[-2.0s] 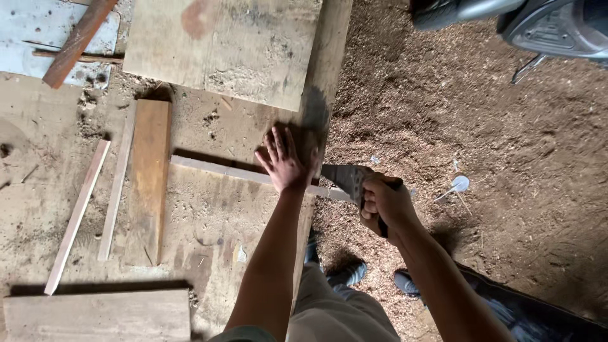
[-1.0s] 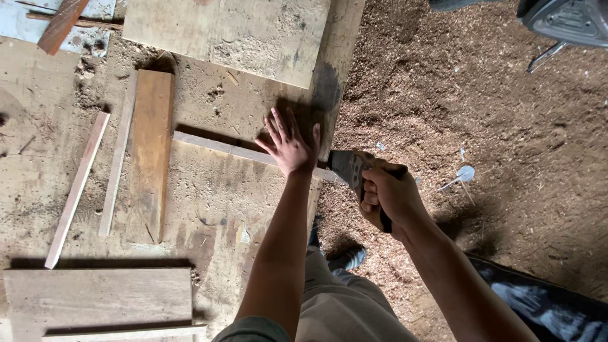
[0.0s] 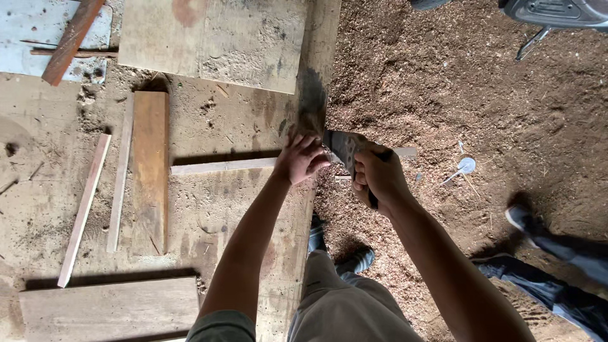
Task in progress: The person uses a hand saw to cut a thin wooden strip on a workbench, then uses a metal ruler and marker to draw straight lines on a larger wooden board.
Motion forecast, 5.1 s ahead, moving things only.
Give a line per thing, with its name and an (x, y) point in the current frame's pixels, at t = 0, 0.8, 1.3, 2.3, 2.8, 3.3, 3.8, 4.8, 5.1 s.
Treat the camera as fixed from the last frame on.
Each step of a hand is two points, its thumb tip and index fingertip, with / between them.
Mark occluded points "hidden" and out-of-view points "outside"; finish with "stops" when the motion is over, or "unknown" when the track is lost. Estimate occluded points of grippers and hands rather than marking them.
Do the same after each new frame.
hand saw: (348, 152) (355, 144) (437, 92) (341, 249) (357, 256) (327, 248) (264, 321) (299, 256) (315, 255)
long thin wooden strip: (295, 161) (305, 153) (371, 96) (316, 251) (354, 247) (361, 229) outside (284, 224) (251, 260)
left hand: (327, 167)/(320, 153) (337, 155)/(326, 146) (385, 102)/(362, 87) (314, 229)/(312, 252) (338, 238)/(343, 253) (332, 225)/(339, 239) outside (317, 234)/(310, 225) (329, 247)/(319, 238)
right hand: (355, 155)/(361, 162) (371, 155)/(376, 161) (472, 120)/(472, 123) (378, 196)/(377, 188) (357, 215)/(351, 212) (325, 209)/(318, 209) (272, 260)/(263, 255) (308, 209)/(304, 206) (325, 208)/(319, 206)

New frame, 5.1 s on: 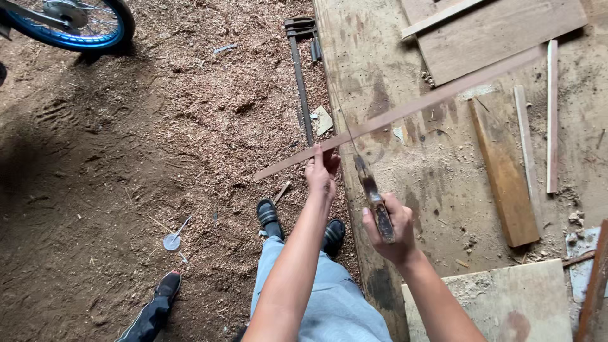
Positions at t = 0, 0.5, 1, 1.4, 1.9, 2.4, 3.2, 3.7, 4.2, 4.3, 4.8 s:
hand saw: (359, 160) (357, 154) (355, 161) (349, 171) (348, 174) (346, 178) (344, 173) (340, 166) stops
long thin wooden strip: (389, 116) (371, 134) (375, 136) (376, 145) (374, 148) stops
left hand: (315, 148)/(326, 152) (335, 145)/(335, 155) (334, 154)/(323, 149) (325, 153)/(327, 151) (326, 156)/(325, 150) (326, 155)/(322, 153) (322, 145)/(311, 165) stops
right hand: (366, 208)/(373, 209) (367, 200)/(371, 199) (364, 206)/(368, 205) (357, 213)/(360, 214) (357, 218)/(361, 219) (352, 221)/(356, 222) (349, 218)/(354, 220) (345, 213)/(349, 216) stops

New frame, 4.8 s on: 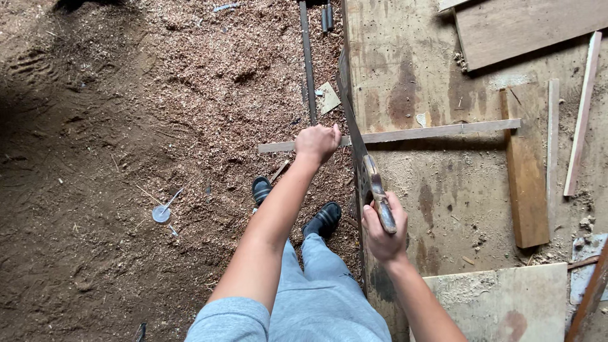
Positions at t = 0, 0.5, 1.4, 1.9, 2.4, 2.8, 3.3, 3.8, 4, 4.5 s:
hand saw: (361, 152) (360, 154) (354, 128) (358, 148) (360, 160) (357, 149) (358, 156) (362, 165) (360, 156) (361, 157)
left hand: (338, 124)/(322, 147) (338, 125)/(323, 147) (337, 121)/(326, 136) (338, 133)/(329, 152) (337, 136)/(327, 156) (335, 140)/(330, 156) (337, 137)/(332, 153) (336, 139)/(332, 155) (334, 138)/(329, 157) (336, 136)/(328, 151)
right hand: (366, 207)/(369, 208) (365, 206)/(369, 209) (363, 151)/(366, 154) (367, 194)/(370, 198) (365, 212)/(367, 213) (368, 202)/(372, 205) (373, 209)/(376, 213) (377, 218)/(381, 224) (369, 198)/(373, 202) (370, 210)/(375, 215)

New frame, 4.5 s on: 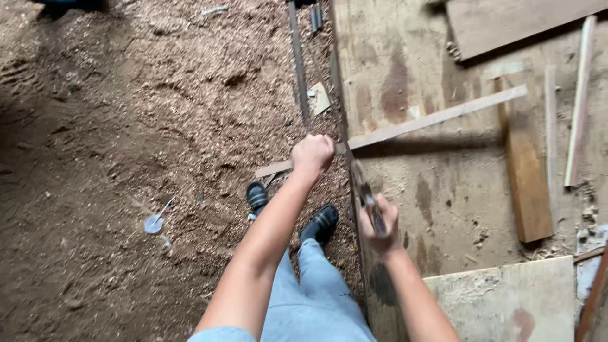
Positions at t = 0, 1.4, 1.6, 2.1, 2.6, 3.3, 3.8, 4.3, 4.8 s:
hand saw: (352, 160) (362, 154) (362, 161) (351, 177) (347, 181) (347, 161) (354, 169) (354, 172) (356, 164)
long thin wooden strip: (391, 131) (394, 126) (395, 128) (394, 135) (385, 137) (396, 134) (408, 144) (404, 149) (405, 142)
left hand: (327, 140)/(320, 155) (334, 126)/(323, 142) (337, 126)/(327, 148) (323, 133)/(316, 150) (324, 132)/(318, 147) (325, 135)/(319, 150) (332, 144)/(324, 162) stops
right hand: (365, 214)/(370, 220) (373, 216)/(376, 218) (371, 215)/(375, 218) (358, 232)/(361, 236) (359, 221)/(360, 223) (357, 208)/(361, 212) (367, 225)/(371, 228) (358, 205)/(363, 210) (361, 214)/(361, 217)

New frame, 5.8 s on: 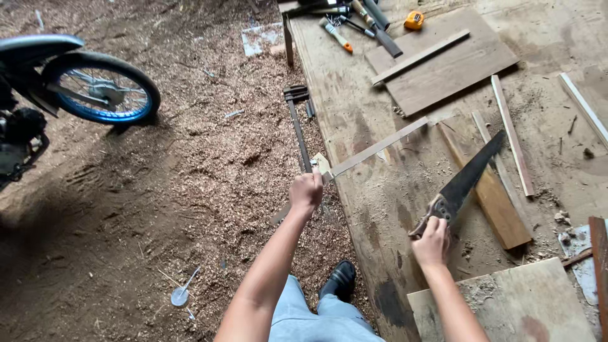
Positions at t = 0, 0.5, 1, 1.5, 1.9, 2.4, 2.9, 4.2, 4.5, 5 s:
hand saw: (458, 188) (458, 178) (458, 178) (458, 178) (458, 178) (458, 178) (458, 178) (453, 184) (478, 189) outside
long thin wooden strip: (375, 148) (407, 127) (401, 55) (393, 107) (403, 91) (425, 74) stops
short wooden offcut: hidden (318, 169) (319, 108) (355, 82) (352, 65) (397, 77) (420, 172) (485, 311) stops
left hand: (315, 169)/(316, 191) (337, 139)/(341, 161) (322, 74)/(323, 105) (377, 45)/(367, 71) (378, 23)/(368, 45) (438, 39)/(428, 55) (468, 147)/(458, 160) (433, 202)/(428, 205) (458, 218)/(454, 219) (492, 324)/(488, 324)
right hand: (413, 231)/(428, 220) (360, 145)/(363, 126) (435, 12)/(424, 23) (445, 53)/(430, 69) (453, 36)/(440, 48) (458, 54)/(465, 56) (438, 156)/(445, 164) (420, 198)/(450, 227) (433, 218)/(456, 229) (485, 341)/outside

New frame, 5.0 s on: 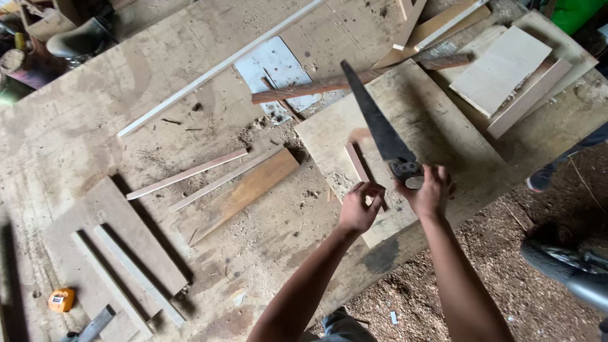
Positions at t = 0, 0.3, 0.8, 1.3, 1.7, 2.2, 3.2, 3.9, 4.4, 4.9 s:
long thin wooden strip: (140, 276) (140, 276) (140, 276) (140, 276) (140, 276) (140, 276) (145, 258) (136, 261) (152, 258) (152, 251)
pale thin wooden strip: (112, 283) (112, 283) (112, 283) (112, 283) (112, 283) (112, 283) (131, 251) (97, 272) (94, 273) (156, 233)
wooden-handled chisel: (88, 332) (88, 332) (88, 332) (88, 332) (88, 332) outside outside outside stops
orange tape measure: (61, 300) (61, 300) (61, 300) (61, 300) (61, 300) (61, 300) (52, 292) (44, 290) stops
left hand: (381, 194)/(381, 191) (324, 174)/(332, 169) (190, 245)/(193, 221) (119, 284)/(128, 258) (38, 335)/(80, 284) (98, 325)/(95, 316) (61, 330)/(45, 334) (109, 304)/(116, 305) (127, 301)/(125, 303) (146, 312)/(150, 298)
right hand: (392, 183)/(423, 164) (348, 189)/(355, 166) (207, 215)/(193, 199) (119, 256)/(110, 266) (58, 305)/(82, 283) (146, 307)/(156, 294) (161, 286)/(174, 281) (142, 304)/(145, 301) (167, 264)/(175, 258) (164, 264)/(175, 261)

